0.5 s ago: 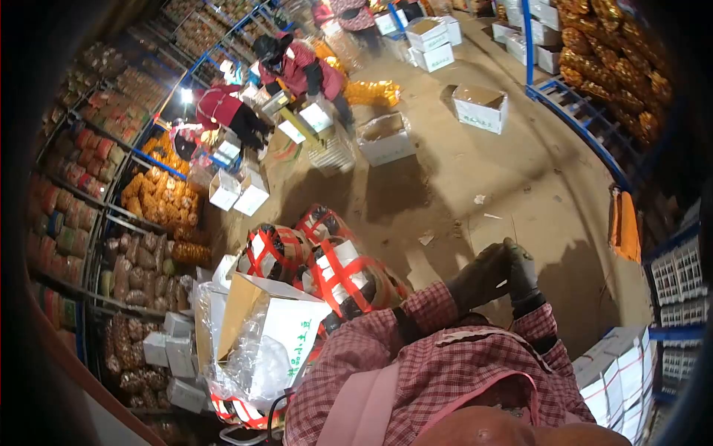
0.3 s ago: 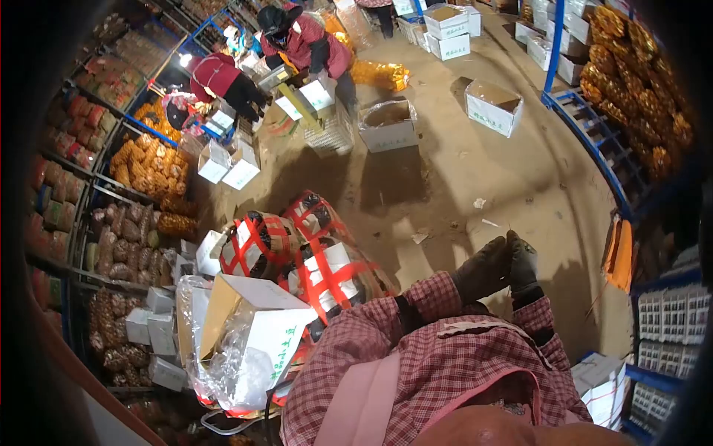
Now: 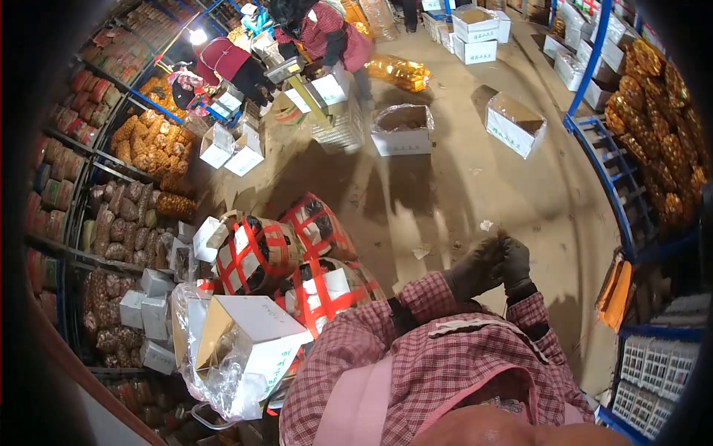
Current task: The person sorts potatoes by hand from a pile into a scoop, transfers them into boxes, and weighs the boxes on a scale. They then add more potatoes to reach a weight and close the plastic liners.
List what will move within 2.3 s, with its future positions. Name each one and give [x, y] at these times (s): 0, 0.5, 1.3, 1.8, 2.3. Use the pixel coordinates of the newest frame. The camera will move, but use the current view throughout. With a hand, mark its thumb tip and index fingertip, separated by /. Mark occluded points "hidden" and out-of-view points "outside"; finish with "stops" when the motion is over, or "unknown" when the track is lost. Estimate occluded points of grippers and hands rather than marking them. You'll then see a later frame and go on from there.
left hand: [492, 242]/[504, 248] [423, 131]/[434, 131] [320, 125]/[324, 124] [271, 124]/[278, 126] [266, 159]/[269, 161]
right hand: [503, 231]/[500, 246] [448, 130]/[438, 136] [325, 103]/[316, 112] [292, 90]/[287, 100] [257, 98]/[256, 103]

